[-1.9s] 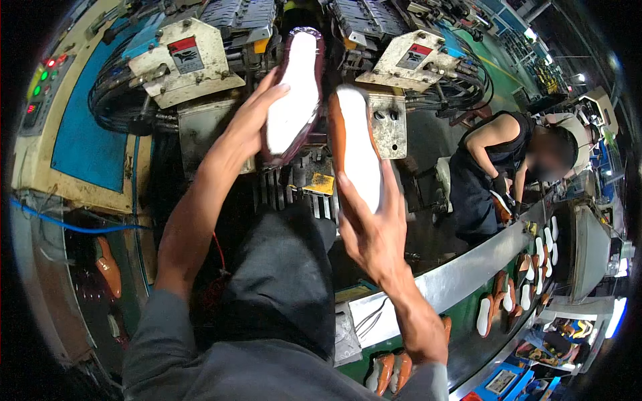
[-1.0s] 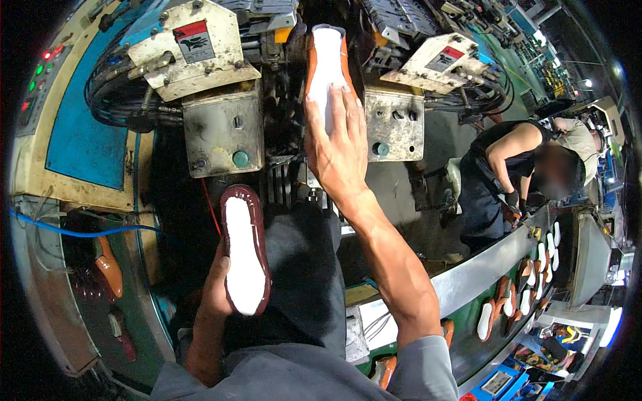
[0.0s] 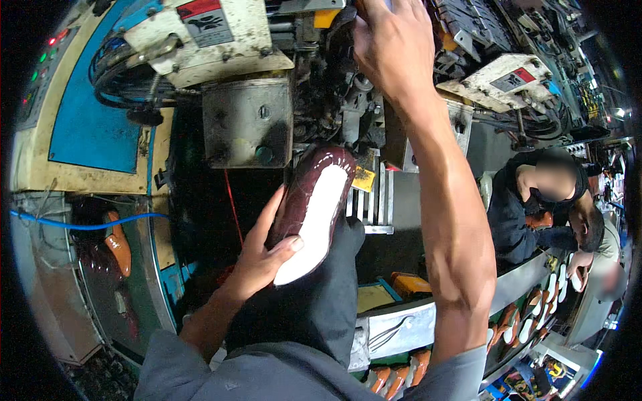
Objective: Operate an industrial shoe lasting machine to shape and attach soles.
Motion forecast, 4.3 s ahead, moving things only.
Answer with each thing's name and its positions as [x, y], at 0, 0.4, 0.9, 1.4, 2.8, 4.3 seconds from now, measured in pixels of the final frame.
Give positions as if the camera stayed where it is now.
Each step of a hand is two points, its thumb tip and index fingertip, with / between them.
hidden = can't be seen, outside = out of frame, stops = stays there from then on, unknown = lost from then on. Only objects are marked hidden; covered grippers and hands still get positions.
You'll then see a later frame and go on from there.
maroon shoe with white insole: [312, 215] [295, 280] [301, 326] [320, 323] [305, 319] [118, 321]
tan shoe with white insole: [369, 8] [367, 174] stops
metal lasting pliers: [399, 329] [399, 326] [399, 324] [399, 321] [342, 287] [407, 314]
left hand: [298, 244]/[283, 190] [291, 297]/[269, 245] [291, 336]/[271, 302] [312, 322]/[303, 286] [304, 319]/[296, 285] [127, 296]/[125, 288]
right hand: [352, 30]/outside [304, 246]/[317, 203] [374, 292]/[385, 277] [389, 318]/[396, 318] [354, 290]/[358, 281] [407, 311]/[405, 314]

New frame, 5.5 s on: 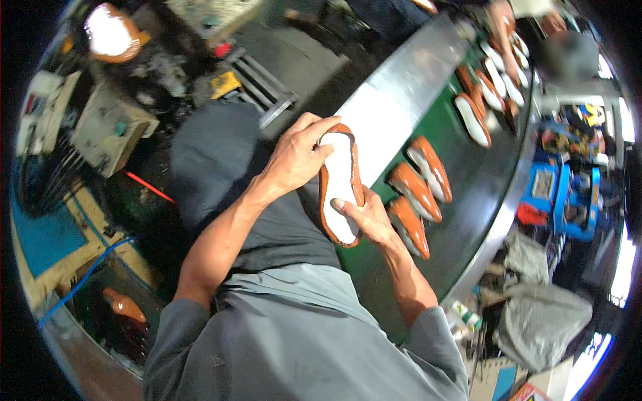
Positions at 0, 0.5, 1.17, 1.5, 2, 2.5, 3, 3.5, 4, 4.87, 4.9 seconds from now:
tan shoe with white insole: [112, 33] [112, 33] [112, 33] [112, 33] [112, 33] [112, 33] [66, 103] [115, 167] [132, 131] [101, 115] [102, 116]
tan shoe with white insole: [340, 185] [236, 178] [238, 190] [216, 191] [202, 167] [244, 107] [111, 16] [105, 27] [90, 15] stops
left hand: [331, 145]/[336, 118] [203, 150]/[189, 122] [187, 169]/[180, 147] [207, 226]/[168, 163] [191, 190]/[162, 138] [114, 70]/[109, 77] [78, 126]/[95, 98] [113, 183]/[147, 161] [132, 148]/[164, 135] [123, 135]/[153, 118] [124, 137]/[154, 120]
right hand: [335, 204]/[344, 194] [234, 199]/[245, 168] [239, 222]/[241, 161] [241, 199]/[224, 154] [237, 187]/[214, 126] [270, 159]/[233, 135] [135, 48]/[106, 38] [128, 56]/[102, 46] [103, 32]/[90, 24] [113, 51]/[113, 46] [127, 63]/[129, 62]

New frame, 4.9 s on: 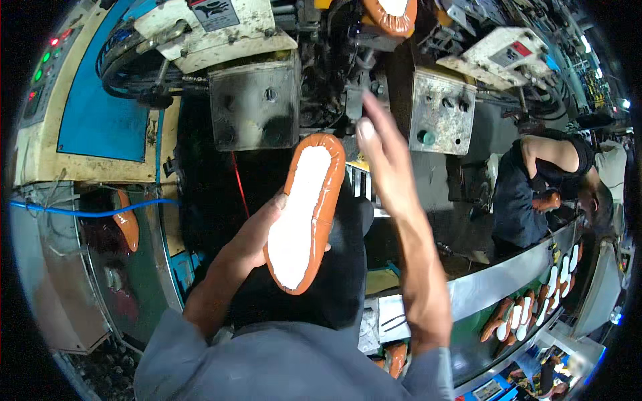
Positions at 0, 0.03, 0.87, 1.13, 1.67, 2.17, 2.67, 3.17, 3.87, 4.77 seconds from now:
tan shoe with white insole: [305, 213] [307, 220] [160, 312] [132, 292] [126, 310] [129, 289] stops
tan shoe with white insole: hidden hidden hidden hidden hidden [353, 359] [366, 350] [373, 306] [326, 297] [329, 297]
left hand: [289, 198]/[320, 194] [288, 202]/[321, 199] [172, 297]/[161, 277] [156, 283]/[135, 277] [133, 288]/[130, 287] [278, 276]/[285, 260] [376, 331]/[389, 323] [384, 305]/[400, 298] [313, 288]/[339, 277] [333, 328]/[340, 284]
right hand: [361, 106]/[359, 83] [360, 144]/[355, 123] [292, 226]/[293, 207] [353, 215]/[349, 209] [446, 281]/[447, 269] [344, 375]/[357, 378] [362, 362]/[379, 362] [355, 326]/[389, 299] [315, 317]/[349, 283] [324, 329]/[360, 288]

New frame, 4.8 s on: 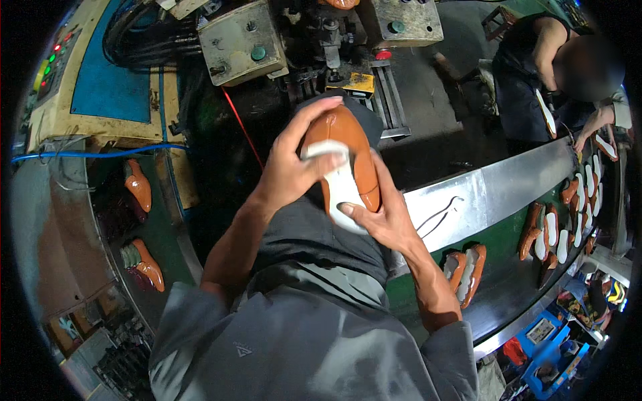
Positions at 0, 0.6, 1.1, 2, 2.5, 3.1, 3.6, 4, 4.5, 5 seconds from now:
tan shoe with white insole: [341, 4] [341, 4] [341, 4] outside [214, 31] [205, 80] [246, 27] [266, 9] [255, 22] [268, 57]
tan shoe with white insole: [341, 168] [360, 190] [354, 174] outside outside outside outside outside outside outside
left hand: [344, 160]/[336, 104] [358, 152]/[345, 131] [340, 133]/[346, 122] outside [199, 86]/[249, 81] [203, 118]/[263, 111] [235, 71]/[285, 75] [252, 40]/[290, 50] [260, 49]/[281, 48] [299, 123]/[286, 78]
right hand: [344, 204]/[372, 150] [360, 186]/[372, 155] [366, 230]/[347, 207] [382, 41]/outside outside outside outside outside outside [310, 130]/[324, 56]

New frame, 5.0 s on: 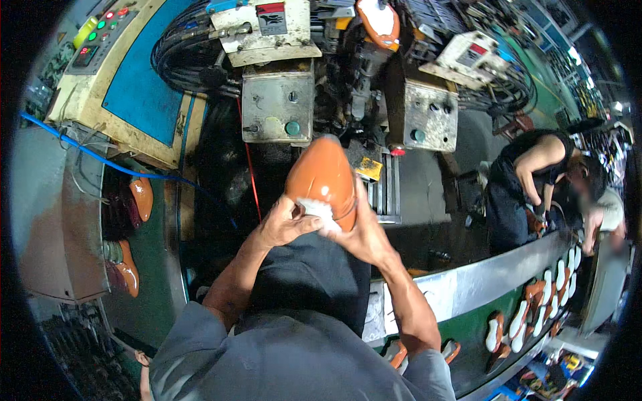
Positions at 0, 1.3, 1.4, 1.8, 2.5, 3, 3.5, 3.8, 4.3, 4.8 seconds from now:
tan shoe with white insole: [322, 187] [158, 270] [148, 254] [152, 271] hidden hidden [122, 261] stops
tan shoe with white insole: hidden hidden hidden hidden [373, 360] [391, 337] [362, 274] [333, 281] [331, 280] [346, 258]
left hand: [321, 227]/[319, 178] [169, 269]/[144, 257] [168, 265]/[150, 252] [152, 263]/[146, 269] [289, 218]/[292, 206] [403, 323]/[420, 294] [350, 247]/[367, 228] [333, 314]/[339, 253] [332, 298]/[340, 266] [338, 214]/[344, 192]
right hand: [326, 230]/[355, 169] [266, 259]/[262, 241] [302, 236]/[302, 225] [361, 229]/[363, 216] [349, 378]/[369, 375] [381, 338]/[388, 336] [343, 285]/[377, 255] [325, 267]/[364, 240] [324, 270]/[358, 244] [336, 265]/[354, 234]

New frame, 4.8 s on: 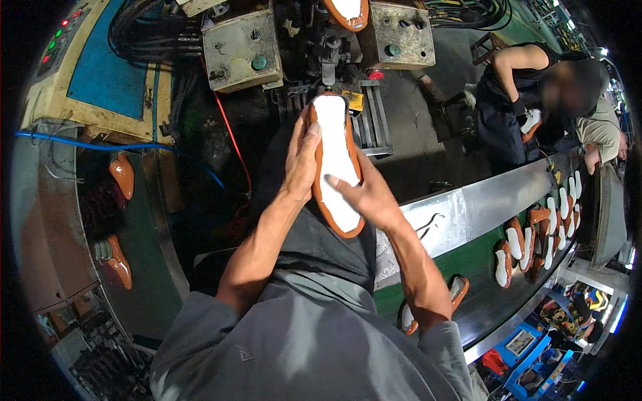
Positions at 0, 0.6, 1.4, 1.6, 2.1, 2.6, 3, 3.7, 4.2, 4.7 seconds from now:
tan shoe with white insole: [347, 12] [347, 12] outside outside [246, 21] [286, 49] [307, 27] [309, 7] [222, 135] [132, 277]
tan shoe with white insole: [336, 165] [335, 159] [405, 90] [384, 11] outside outside outside outside stops
left hand: [317, 123]/[321, 107] [319, 120]/[323, 112] outside outside [205, 76]/[258, 79] [251, 85]/[278, 89] [282, 48]/[296, 64] [291, 65]/[303, 67] [245, 169]/[255, 135] [156, 264]/[141, 257]
right hand: [327, 179]/[342, 149] [351, 216]/[328, 186] [403, 154]/[397, 110] [388, 75]/[374, 26] [330, 23]/outside [324, 0]/outside outside [321, 24]/[325, 14] [269, 103]/[283, 79] [346, 124]/[343, 121]

